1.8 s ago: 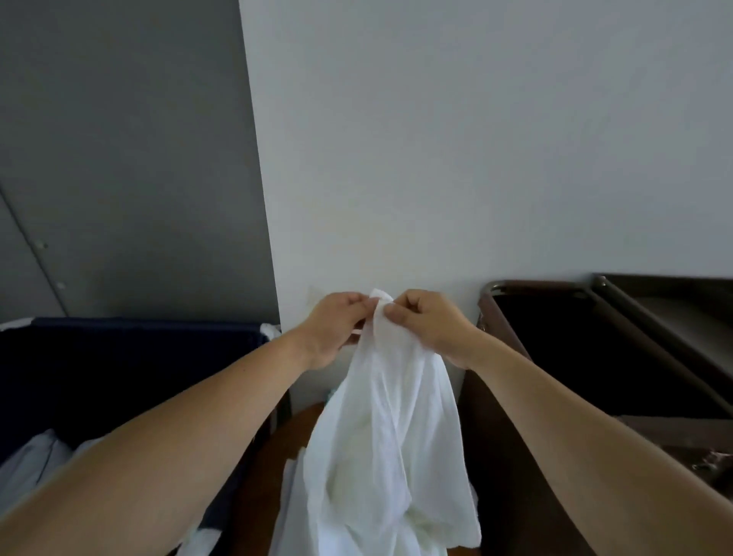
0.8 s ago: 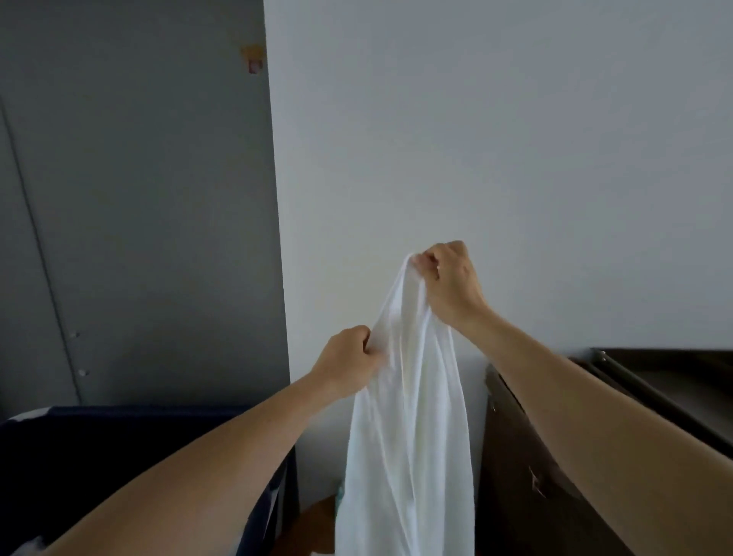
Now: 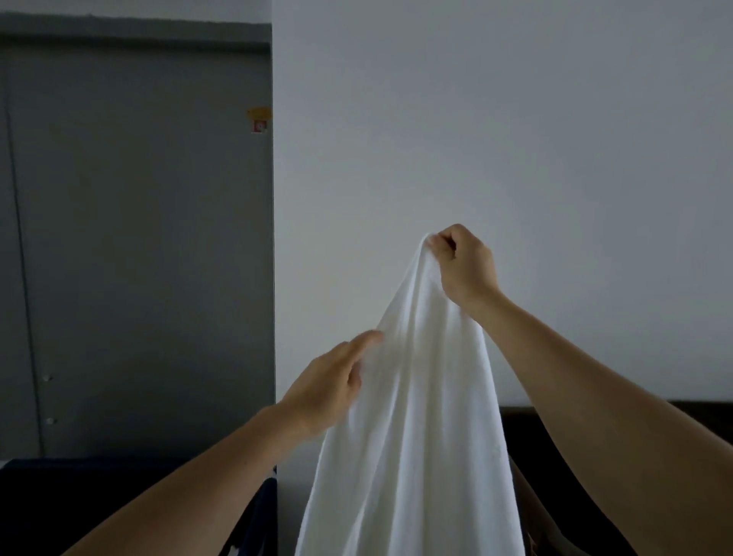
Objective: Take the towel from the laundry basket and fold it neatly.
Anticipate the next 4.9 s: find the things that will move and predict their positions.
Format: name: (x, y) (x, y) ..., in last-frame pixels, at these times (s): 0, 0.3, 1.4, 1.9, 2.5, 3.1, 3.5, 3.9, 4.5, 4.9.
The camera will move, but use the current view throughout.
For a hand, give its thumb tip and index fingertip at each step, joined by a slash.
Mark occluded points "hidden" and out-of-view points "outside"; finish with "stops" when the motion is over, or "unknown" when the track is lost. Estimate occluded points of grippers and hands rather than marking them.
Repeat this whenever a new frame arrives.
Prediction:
white towel: (418, 436) (429, 437) (436, 439) (424, 454) (417, 463) (427, 444) (432, 436) (444, 446) (390, 471) (397, 463)
left hand: (357, 365)/(382, 337) (404, 396)/(394, 388) (366, 420)/(377, 436) (337, 396)/(338, 396) (422, 332)/(422, 346) (380, 394)/(375, 411) (342, 399)/(339, 403) (330, 368)/(326, 389) (413, 361)/(404, 378) (371, 351)/(372, 370)
right hand: (435, 236)/(437, 252) (425, 231)/(426, 248) (465, 238)/(464, 254) (502, 249)/(500, 264) (435, 320)/(437, 337) (439, 264)/(446, 283) (497, 247)/(497, 267) (544, 263)/(545, 283) (423, 351)/(426, 372) (429, 336)/(436, 356)

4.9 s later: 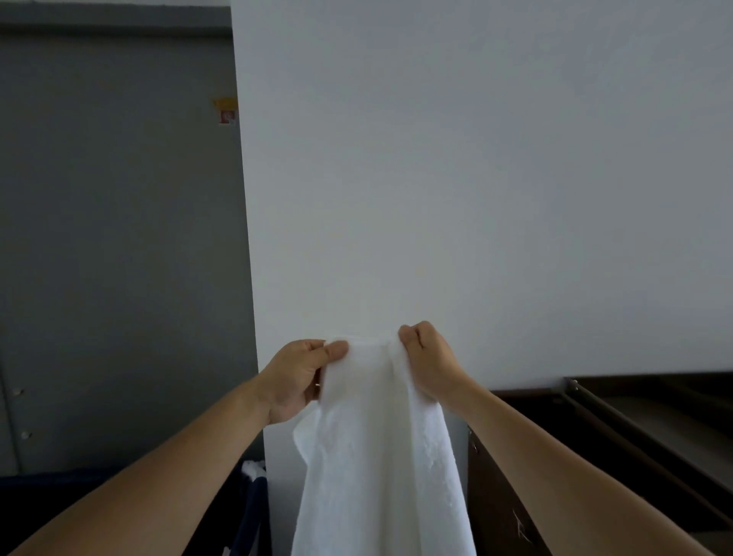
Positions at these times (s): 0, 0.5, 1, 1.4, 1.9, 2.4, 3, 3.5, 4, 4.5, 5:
white towel: (378, 459) (409, 489) outside outside outside outside outside outside outside (356, 547) (362, 540)
left hand: (346, 346)/(350, 365) (383, 365)/(378, 379) (365, 431)/(358, 444) (363, 491)/(353, 511) outside outside (364, 497)/(372, 521) (319, 452)/(337, 465) (323, 435)/(338, 445) (328, 408)/(347, 429) (332, 411)/(349, 418)
right hand: (406, 327)/(414, 347) (396, 326)/(400, 348) (422, 486)/(425, 499) outside outside outside (363, 517)/(358, 507) (326, 465)/(322, 452) (326, 449)/(334, 444) (333, 411)/(347, 414) (341, 402)/(331, 390)

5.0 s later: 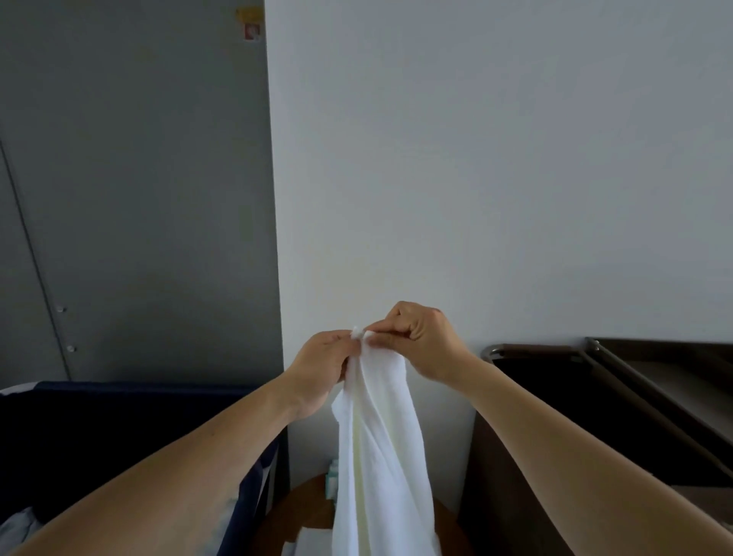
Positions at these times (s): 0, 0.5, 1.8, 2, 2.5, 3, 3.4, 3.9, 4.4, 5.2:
white towel: (381, 459) (398, 440) (352, 353) (344, 360) (338, 367) (347, 372) (359, 381) (351, 374) (352, 378) (377, 377)
left hand: (358, 343)/(373, 351) (389, 334)/(394, 339) (319, 196)/(326, 204) (312, 199)/(319, 211) (317, 208)/(325, 216) (312, 212)/(321, 214) (345, 220)/(358, 216) (317, 218)/(327, 220) (346, 217)/(357, 219) (361, 227)/(372, 224)
right hand: (367, 335)/(359, 322) (380, 330)/(377, 345) (439, 359)/(449, 359) (431, 376)/(442, 372) (410, 338)/(404, 333) (401, 333)/(412, 339) (405, 351)/(385, 304) (410, 379)/(423, 393) (376, 359)/(369, 321) (410, 298)/(416, 293)

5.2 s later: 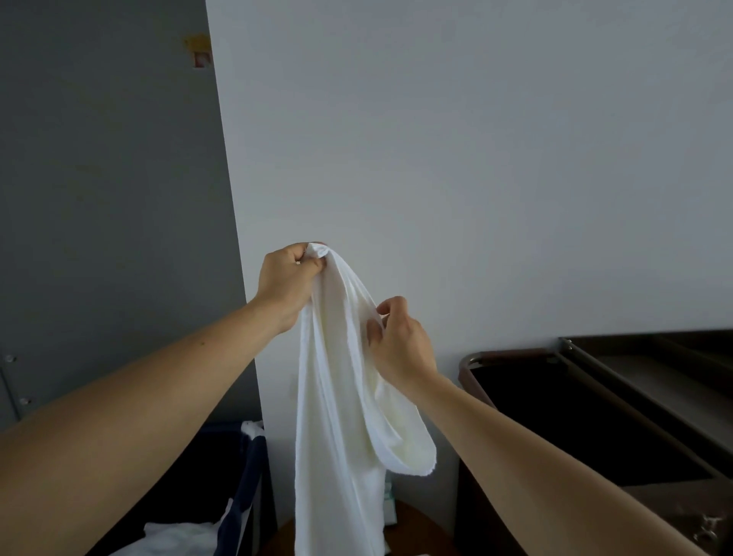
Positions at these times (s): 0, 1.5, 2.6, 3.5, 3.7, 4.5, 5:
white towel: (347, 407) (320, 422) (355, 437) (362, 383) (362, 417) outside outside
left hand: (320, 252)/(330, 249) (255, 276)/(261, 285) (238, 303)/(247, 300) (246, 282)/(251, 279) (231, 323)/(238, 316) outside outside
right hand: (376, 320)/(381, 315) (400, 408)/(414, 429) (452, 294)/(466, 281) (448, 274)/(454, 269) (453, 309)/(459, 307) outside (435, 542)/(443, 545)

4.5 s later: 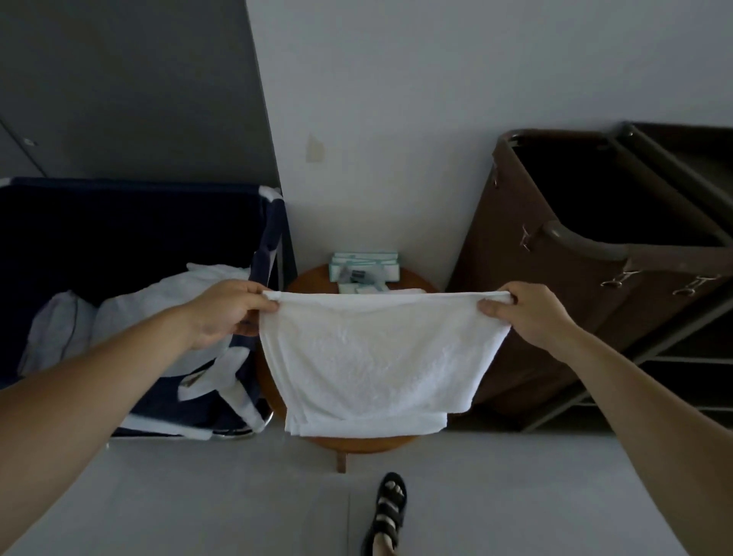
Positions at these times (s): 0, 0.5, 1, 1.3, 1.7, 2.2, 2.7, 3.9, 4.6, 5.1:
white towel: (376, 358) (395, 268) (382, 267) (380, 269) (383, 275) (375, 303) (379, 303) (380, 313) (325, 293) (325, 293)
left hand: (276, 306)/(282, 305) (312, 284)/(311, 284) (315, 291)/(308, 295) (315, 293)/(309, 295) (322, 323)/(305, 323) (328, 372)/(303, 389) (323, 360)/(316, 365) (299, 374)/(295, 390) (353, 383)/(344, 357) (333, 287)/(323, 264)
right hand: (478, 301)/(487, 308) (435, 286)/(441, 290) (420, 288)/(424, 291) (417, 286)/(423, 293) (420, 304)/(427, 314) (428, 366)/(444, 373) (434, 366)/(445, 372) (438, 371)/(445, 379) (391, 385)/(402, 361) (360, 305)/(372, 282)

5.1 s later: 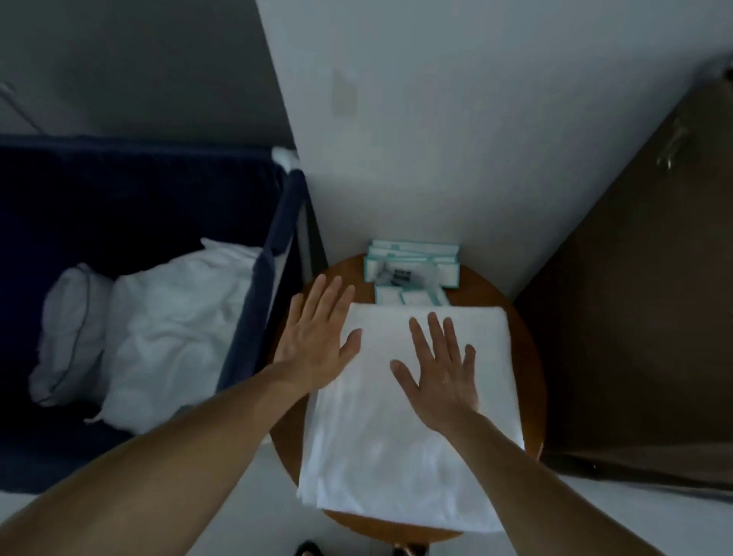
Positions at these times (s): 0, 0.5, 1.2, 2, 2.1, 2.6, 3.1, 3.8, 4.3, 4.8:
white towel: (178, 332) (178, 332) (179, 328) outside outside outside (356, 333) (614, 458) (432, 333) (565, 490)
left hand: (357, 326)/(346, 283) (138, 268)/(120, 243) (160, 320)/(160, 294) (42, 236)/(47, 150) (20, 180)/(13, 104) unknown
right hand: (397, 359)/(419, 317) (177, 284)/(193, 236) (202, 329)/(208, 318) (34, 175)/(35, 154) outside unknown

